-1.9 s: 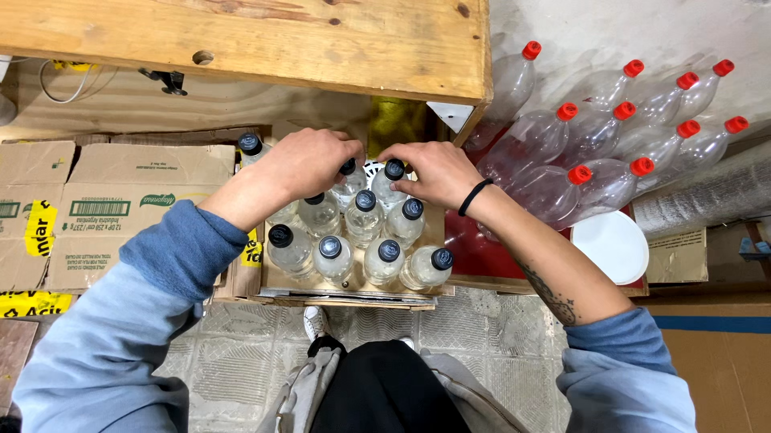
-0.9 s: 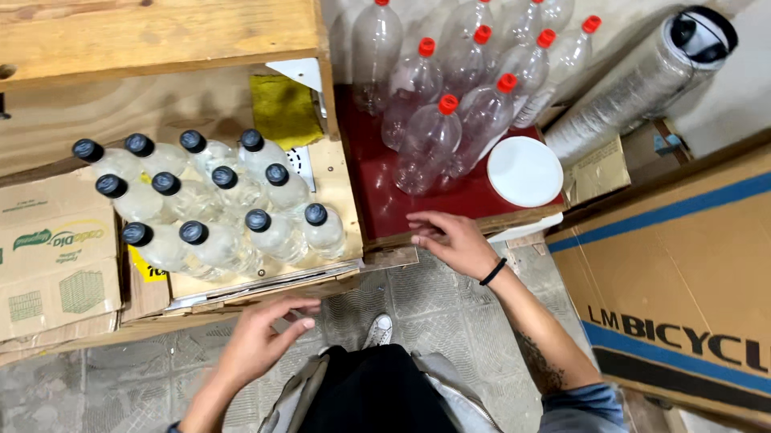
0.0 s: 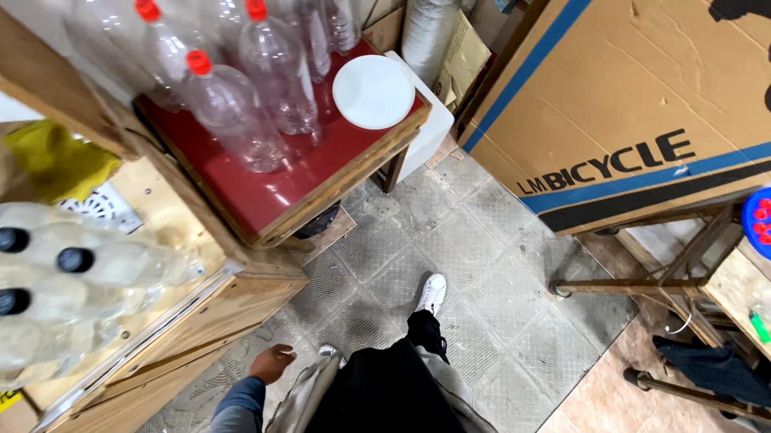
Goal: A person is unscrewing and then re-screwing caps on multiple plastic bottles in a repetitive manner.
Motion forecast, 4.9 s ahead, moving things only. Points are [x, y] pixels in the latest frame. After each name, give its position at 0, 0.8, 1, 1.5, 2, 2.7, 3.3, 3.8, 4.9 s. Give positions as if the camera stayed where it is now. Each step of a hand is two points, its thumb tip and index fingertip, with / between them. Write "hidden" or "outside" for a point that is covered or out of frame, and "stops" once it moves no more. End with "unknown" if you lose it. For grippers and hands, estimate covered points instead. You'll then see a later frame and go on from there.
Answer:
red bottle cap: [257, 8] [257, 8] [257, 8] [257, 8] [249, 27] [255, 24] [246, 15] [346, 42] [395, 90]
left hand: [300, 350]/[296, 347] [384, 210]/[374, 203] [353, 133]/[333, 119] [277, 30]/[220, 14] [275, 47]/[239, 34] [279, 34]/[243, 22] [279, 34]/[239, 26] [289, 37]/[232, 28] [238, 89]/[188, 86]
right hand: [447, 421]/[447, 424] [500, 137]/[494, 134] [454, 83]/[442, 77] outside [247, 30]/[242, 20] [266, 18]/[252, 11] [261, 12]/[254, 10] [353, 44]/[338, 43] [327, 12]/[317, 5]

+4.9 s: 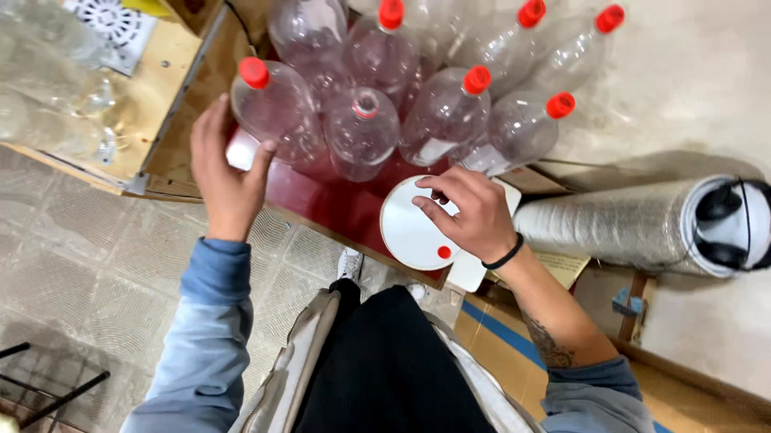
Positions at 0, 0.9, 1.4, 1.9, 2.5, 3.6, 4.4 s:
red bottle cap: [253, 72] [256, 89] [257, 72] [256, 72] [287, 88] [457, 242] [464, 239]
left hand: [276, 140]/[225, 98] [293, 112]/[257, 72] [295, 113]/[260, 74] [295, 113]/[262, 75] [301, 117]/[249, 56] [369, 232]/[366, 211] [476, 125]/[457, 64]
right hand: [416, 197]/[417, 182] [256, 96]/[259, 84] [270, 97]/[265, 89] [276, 101]/[253, 87] [296, 103]/[306, 94] [455, 251]/[456, 233] [460, 90]/[481, 64]

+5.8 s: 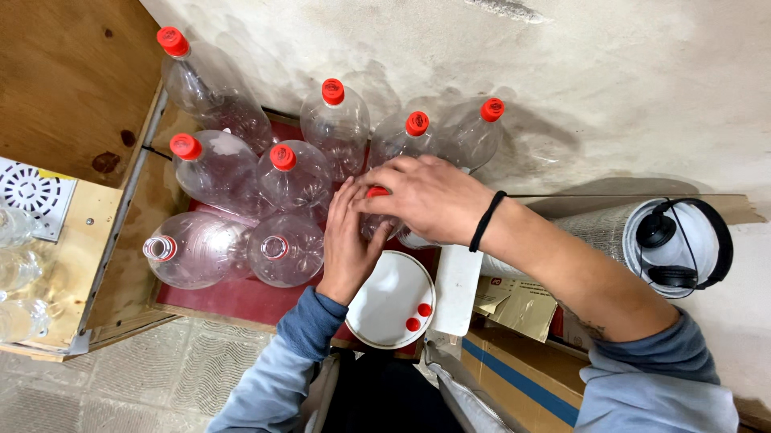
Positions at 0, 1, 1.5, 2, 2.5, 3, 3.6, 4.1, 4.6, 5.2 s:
red bottle cap: [377, 192] [441, 283] [422, 293] [428, 295] stops
red bottle cap: [464, 201] [464, 201] [464, 201] [464, 201] [453, 197] [457, 203] [458, 204] [459, 202] [472, 256] [406, 303]
left hand: [394, 222]/[371, 183] [393, 258]/[360, 215] [392, 318]/[375, 279] [452, 266]/[433, 216] [465, 228]/[448, 184] [465, 226]/[449, 187] [463, 227]/[445, 187] [462, 227]/[446, 186] [460, 231]/[445, 177] [406, 318]/[394, 275]
right hand: [390, 216]/[372, 207] [440, 291]/[435, 274] [421, 302]/[419, 287] [474, 257]/[475, 249] [440, 202]/[458, 189] [462, 214]/[454, 211] [457, 218]/[450, 193] [454, 220]/[459, 190] [473, 268]/[481, 262] [407, 312]/[404, 298]

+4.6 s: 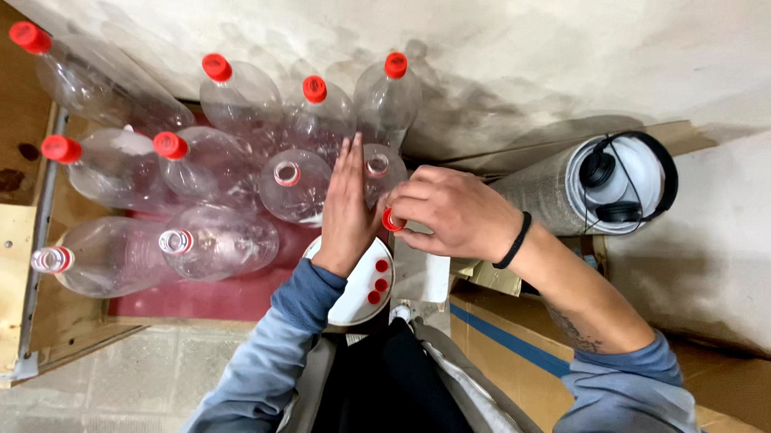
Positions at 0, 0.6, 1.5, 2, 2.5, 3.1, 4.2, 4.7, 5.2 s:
red bottle cap: [393, 219] [369, 278] stops
red bottle cap: [314, 88] [314, 88] [314, 88] [313, 88] [318, 90] [324, 96] [346, 220] [355, 295] [349, 292]
left hand: [390, 196]/[359, 141] [340, 292]/[315, 250] [317, 135]/[299, 69] [325, 127]/[319, 88] [324, 130]/[326, 93] [326, 134]/[326, 96] [315, 134]/[293, 48] unknown
right hand: [394, 230]/[401, 224] [370, 287]/[366, 273] [332, 143]/[349, 125] [305, 100]/[315, 79] [320, 103]/[311, 78] [323, 113]/[326, 87] [348, 228]/[333, 208] [359, 299]/[352, 288] [325, 296]/[323, 277]

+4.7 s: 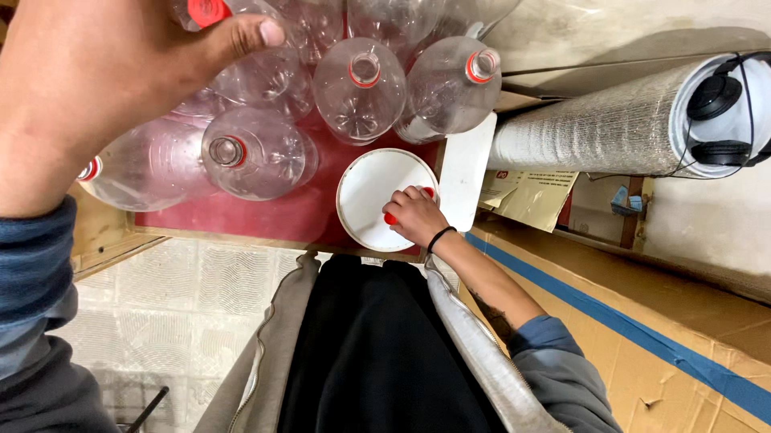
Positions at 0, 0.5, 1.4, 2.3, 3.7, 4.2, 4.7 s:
red bottle cap: outside outside outside outside [394, 165] [391, 229] [392, 232]
right hand: [394, 223]/[387, 210] [383, 221]/[380, 200] outside outside [394, 178]/[396, 173] [398, 234]/[395, 235] [384, 243]/[389, 231]

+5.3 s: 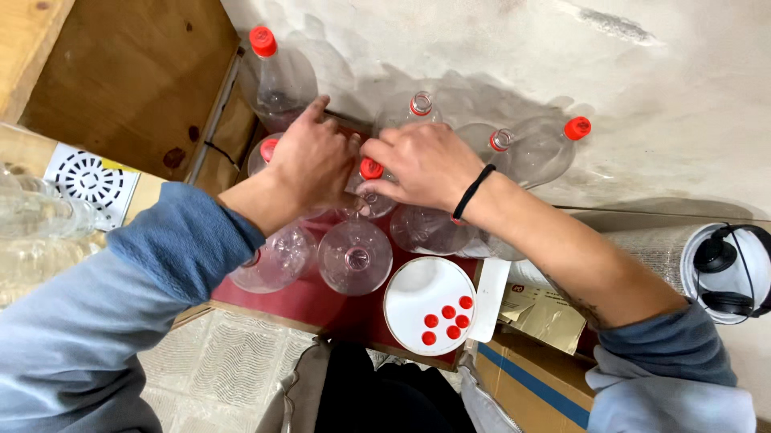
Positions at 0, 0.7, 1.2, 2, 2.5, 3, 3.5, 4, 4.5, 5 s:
red bottle cap: [371, 168] [369, 172] [370, 172] [373, 173] [403, 213] [438, 326] [410, 330] [413, 337] stops
left hand: [360, 207]/[357, 140] [367, 211]/[360, 150] [365, 212]/[357, 151] [369, 209]/[358, 152] [369, 215]/[358, 139] [327, 221]/[285, 183] [307, 329]/[270, 296] [274, 263]/[236, 210] [286, 204]/[269, 134] [302, 197]/[291, 145]
right hand: [365, 187]/[371, 156] [361, 187]/[375, 169] [370, 199]/[382, 161] [369, 197]/[378, 161] [410, 224]/[410, 214] [439, 335]/[430, 320] [411, 337]/[406, 322] [409, 351]/[410, 332] [287, 181]/[281, 139] [272, 169]/[287, 152]

